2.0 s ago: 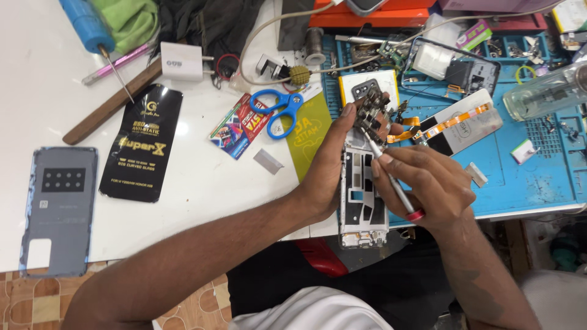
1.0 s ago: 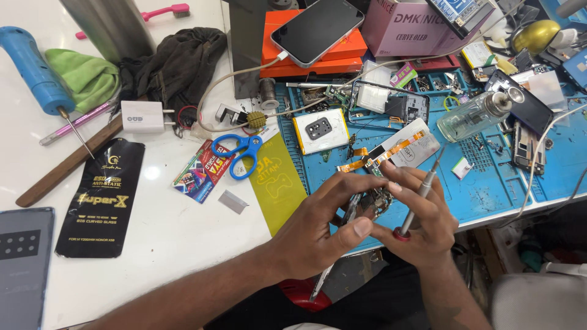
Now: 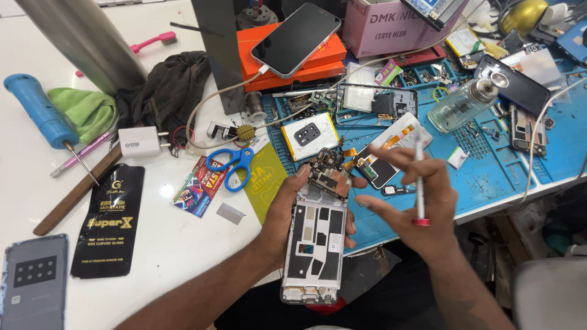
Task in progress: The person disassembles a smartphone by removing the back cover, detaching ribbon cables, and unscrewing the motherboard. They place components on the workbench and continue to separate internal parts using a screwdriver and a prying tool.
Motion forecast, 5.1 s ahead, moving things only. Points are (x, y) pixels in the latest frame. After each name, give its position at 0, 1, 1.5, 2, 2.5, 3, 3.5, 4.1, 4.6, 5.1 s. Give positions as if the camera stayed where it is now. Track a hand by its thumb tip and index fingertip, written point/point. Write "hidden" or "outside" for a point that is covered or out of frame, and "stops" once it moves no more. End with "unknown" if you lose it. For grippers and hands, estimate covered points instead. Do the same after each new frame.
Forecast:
opened smartphone chassis: (316, 238) (312, 227) (304, 220) (296, 221) (286, 218) (285, 218) (286, 219) (299, 220) (305, 223) (313, 234)
silver screwdriver with red cap: (420, 176) (463, 154) (447, 157) (478, 172) (475, 168) (520, 169) (476, 170) (527, 176) (454, 202) (402, 193)
phone motherboard with copper patch: (331, 174) (412, 129) (408, 145) (447, 156) (450, 155) (484, 143) (451, 156) (460, 155) stops
left hand: (303, 165)/(359, 185) (283, 159)/(337, 164) (272, 154)/(323, 159) (264, 152)/(315, 157) (256, 150)/(307, 155) (255, 151)/(307, 155) (256, 150)/(307, 155) (266, 155)/(321, 157) (276, 156)/(334, 159) (290, 170)/(345, 177)
right hand: (358, 200)/(403, 176) (404, 155)/(448, 151) (403, 164)/(438, 158) (438, 172)/(471, 170) (440, 167)/(471, 167) (472, 163)/(508, 168) (443, 170)/(472, 170) (510, 168)/(502, 168) (478, 222)/(429, 191) (365, 197)/(370, 183)

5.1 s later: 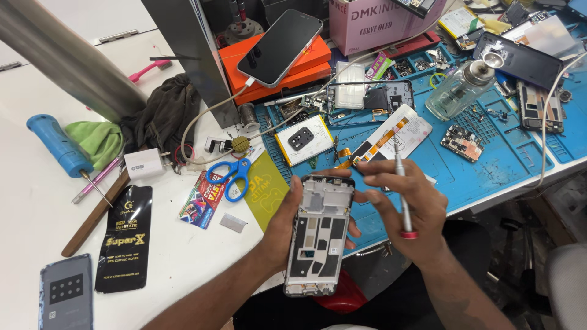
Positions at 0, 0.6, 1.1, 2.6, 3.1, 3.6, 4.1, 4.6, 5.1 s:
opened smartphone chassis: (319, 236) (322, 235) (330, 232) (311, 219) (310, 223) (308, 222) (308, 222) (308, 225) (309, 227)
silver screwdriver with red cap: (403, 188) (393, 187) (375, 194) (399, 186) (401, 188) (408, 189) (411, 186) (412, 189) (404, 195)
left hand: (289, 175)/(347, 176) (279, 171)/(338, 168) (280, 174)/(327, 159) (263, 162)/(316, 150) (262, 163)/(315, 152) (261, 164)/(313, 152) (262, 164)/(314, 152) (271, 162)/(327, 159) (272, 163)/(331, 162)
right hand: (365, 195)/(370, 180) (365, 183)/(366, 158) (355, 202)/(345, 176) (396, 190)/(373, 166) (387, 181)/(374, 157) (396, 181)/(376, 163) (403, 180)/(384, 158) (404, 183)/(393, 176) (394, 191)/(379, 190)

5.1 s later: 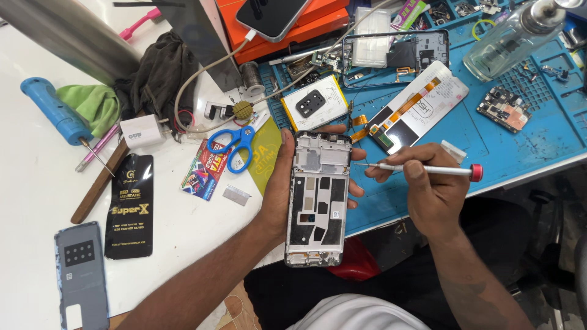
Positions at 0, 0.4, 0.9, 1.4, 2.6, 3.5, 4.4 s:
opened smartphone chassis: (317, 199) (324, 202) (322, 205) (320, 212) (319, 212) (324, 211) (300, 202)
silver screwdriver with red cap: (425, 169) (425, 164) (417, 182) (433, 217) (403, 226) (398, 165) (346, 169)
left hand: (279, 130)/(344, 130) (282, 135)/(338, 124) (288, 134)/(350, 133) (299, 137)/(359, 147) (298, 137)/(357, 147) (300, 139)/(360, 145) (258, 135)/(310, 124)
right hand: (414, 164)/(396, 161) (417, 160)/(397, 154) (401, 182)/(392, 168) (408, 228)/(389, 197) (384, 231)/(372, 214) (387, 167)/(400, 183) (348, 168)/(359, 165)

